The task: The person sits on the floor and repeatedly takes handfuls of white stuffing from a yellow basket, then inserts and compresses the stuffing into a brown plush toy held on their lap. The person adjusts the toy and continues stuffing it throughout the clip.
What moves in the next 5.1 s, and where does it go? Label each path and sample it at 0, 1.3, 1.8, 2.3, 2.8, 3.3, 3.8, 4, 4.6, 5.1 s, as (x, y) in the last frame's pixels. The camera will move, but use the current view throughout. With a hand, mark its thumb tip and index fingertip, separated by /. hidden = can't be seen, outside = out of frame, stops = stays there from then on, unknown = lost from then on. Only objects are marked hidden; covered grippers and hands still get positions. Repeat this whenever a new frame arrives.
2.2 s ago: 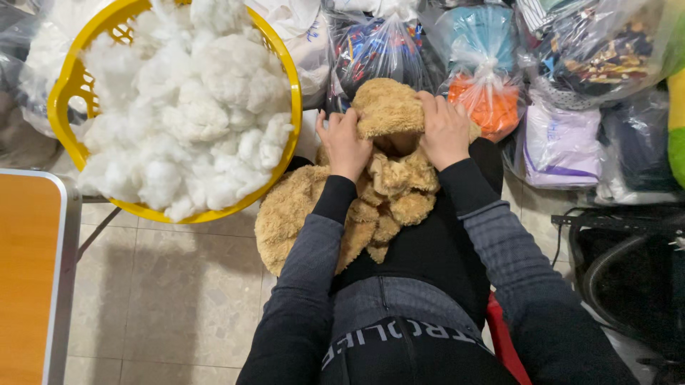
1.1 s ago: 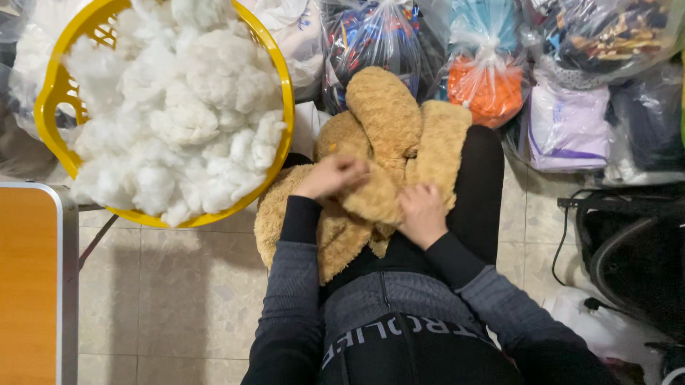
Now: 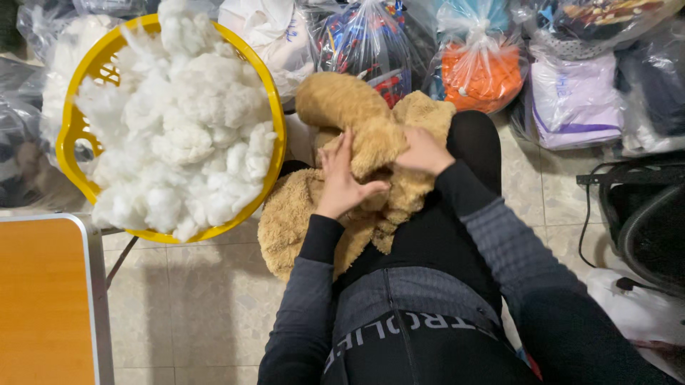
brown plush toy: (366, 173) (352, 172) (359, 168) (358, 165) (361, 164) (358, 161) (359, 164) (363, 176) (358, 170) (360, 170)
left hand: (381, 179)/(346, 132) (341, 128)/(339, 109) (378, 157)/(360, 121) (363, 131)/(352, 119) (362, 105)/(354, 106) (353, 130)/(357, 123) (357, 140)/(328, 93) (357, 151)/(351, 136) (349, 150)/(336, 126) (360, 148)/(357, 139)
right hand: (395, 158)/(389, 133) (381, 140)/(393, 126) (373, 117)/(373, 111) (377, 133)/(373, 123) (373, 113)/(380, 98) (375, 107)/(379, 108) (375, 115)/(380, 116) (384, 126)/(381, 131) (364, 124)/(363, 103) (363, 116)/(370, 114)

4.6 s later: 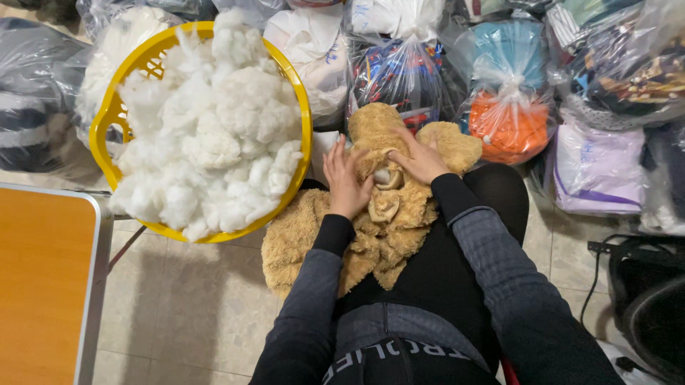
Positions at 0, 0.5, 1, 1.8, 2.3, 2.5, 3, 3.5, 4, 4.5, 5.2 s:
clump of white stuffing: (382, 176) (382, 176) (382, 176) (375, 179) (382, 175) (383, 168) (376, 171) (363, 188) (361, 201) (358, 226) (241, 246)
left hand: (371, 177)/(363, 152) (381, 176)/(380, 167) (376, 166)/(379, 171) (364, 188)/(356, 182) (376, 173)/(376, 166) (376, 165)/(377, 159) (371, 178)/(375, 174) (359, 194)/(364, 183) (356, 201)/(364, 189) (356, 223)/(363, 215) (276, 222)/(268, 215)
right hand: (390, 154)/(392, 133) (390, 146)/(397, 145) (390, 146)/(394, 141) (391, 153)/(392, 148) (392, 175)/(393, 162) (395, 171)/(391, 153) (394, 174)/(387, 152) (381, 173)/(377, 171) (392, 196)/(382, 198) (391, 221)/(386, 213) (302, 217)/(290, 204)

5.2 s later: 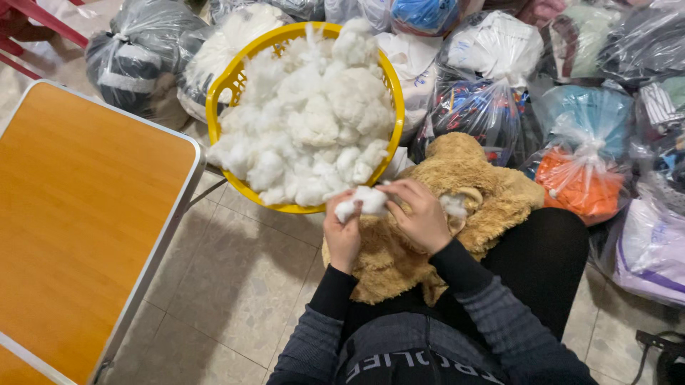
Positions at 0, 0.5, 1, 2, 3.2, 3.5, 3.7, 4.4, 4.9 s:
clump of white stuffing: (362, 202) (351, 163) (353, 160) hidden hidden hidden hidden hidden hidden
clump of white stuffing: (454, 205) (454, 205) (454, 205) (454, 205) (457, 211) (459, 208) (458, 207) (453, 222) (454, 244)
left hand: (360, 204)/(355, 196) (353, 183)/(347, 164) (354, 170)/(350, 164) (371, 186)/(357, 161) (449, 223)/(450, 214) (451, 205)/(458, 196) (449, 193)/(450, 190) (443, 222)/(443, 225) (443, 242)/(444, 244)
right hand: (388, 205)/(383, 190) (361, 164)/(360, 162) (358, 172)/(365, 166) (384, 203)/(385, 182) (464, 222)/(477, 225) (465, 217)/(472, 221) (467, 215)/(471, 220) (463, 223)/(456, 218) (471, 243)/(458, 238)

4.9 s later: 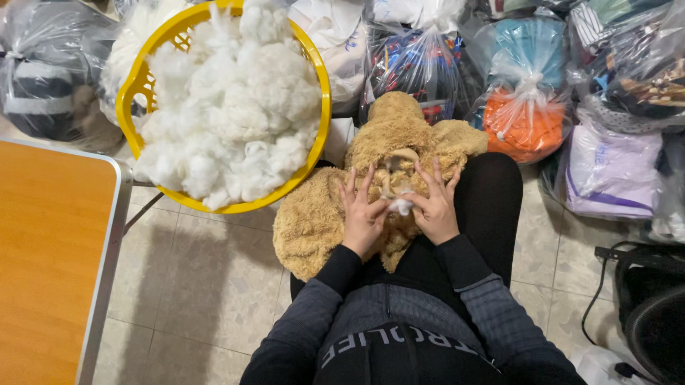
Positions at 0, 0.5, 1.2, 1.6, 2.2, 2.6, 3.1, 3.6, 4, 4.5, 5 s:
clump of white stuffing: (400, 206) (387, 201) (375, 199) (376, 199) (389, 196) (396, 201) (377, 199) (373, 199) (372, 202) (383, 206) (371, 207)
left hand: (388, 207)/(389, 209) (383, 205)/(386, 200) (366, 205)/(369, 197) (368, 205)/(370, 196) (368, 205)/(371, 197) (380, 215)/(385, 195) (371, 208)/(379, 196) (368, 215)/(374, 195) (367, 216)/(369, 189) (375, 216)/(382, 197) (382, 210)/(377, 193)
right hand: (416, 201)/(402, 199) (391, 201)/(389, 195) (380, 156)/(390, 152) (393, 159)/(395, 164) (417, 208)/(405, 206) (416, 221)/(405, 217) (394, 208)/(397, 199) (391, 156)/(394, 154) (411, 161)/(413, 167) (414, 208)/(401, 200) (394, 199)/(394, 194)

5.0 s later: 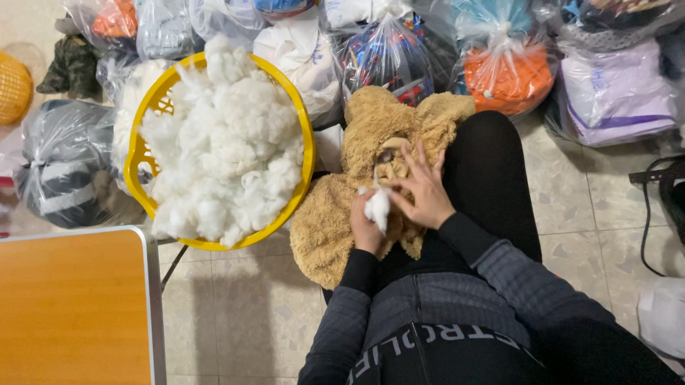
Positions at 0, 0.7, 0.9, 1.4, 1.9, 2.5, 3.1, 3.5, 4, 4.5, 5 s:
clump of white stuffing: (377, 207) (381, 207) (385, 206) (383, 230) (317, 220) (278, 178) hidden hidden hidden hidden hidden
left hand: (387, 207)/(377, 193) (386, 212)/(377, 194) (385, 213)/(379, 195) (393, 233)/(380, 216) (330, 230)/(303, 213) (273, 191)/(257, 162) (302, 189)/(284, 179) (289, 181)/(277, 177) (268, 171)/(235, 145) (286, 178)/(271, 157) (278, 177)/(257, 154)
right hand: (393, 194)/(393, 189) (396, 151)/(399, 150) (403, 172)/(400, 172) (404, 220)/(394, 215) (339, 210)/(325, 203) (295, 185)/(272, 170) (301, 185)/(294, 171) (275, 163)/(264, 114) (257, 170)/(244, 147) (277, 177)/(272, 156) (269, 174)/(261, 154)

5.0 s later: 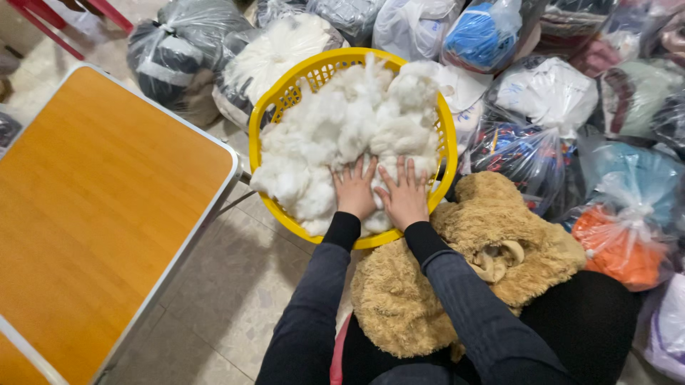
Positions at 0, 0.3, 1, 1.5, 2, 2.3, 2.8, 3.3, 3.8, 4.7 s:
left hand: (375, 193)/(373, 160) (355, 183)/(335, 156) (337, 176)/(318, 175) (348, 131)/(327, 109) (350, 151)/(333, 140) (354, 144)/(338, 121) (399, 159)/(401, 140) (387, 165)/(389, 150) (401, 248)/(409, 237) (468, 272)/(466, 265)
right hand: (376, 189)/(381, 166) (379, 189)/(383, 165) (374, 192)/(380, 166) (376, 192)/(385, 164) (376, 192)/(382, 166) (376, 193)/(383, 168) (373, 196)/(382, 182) (376, 197)/(382, 172) (420, 260)/(421, 238) (492, 257)/(491, 261)

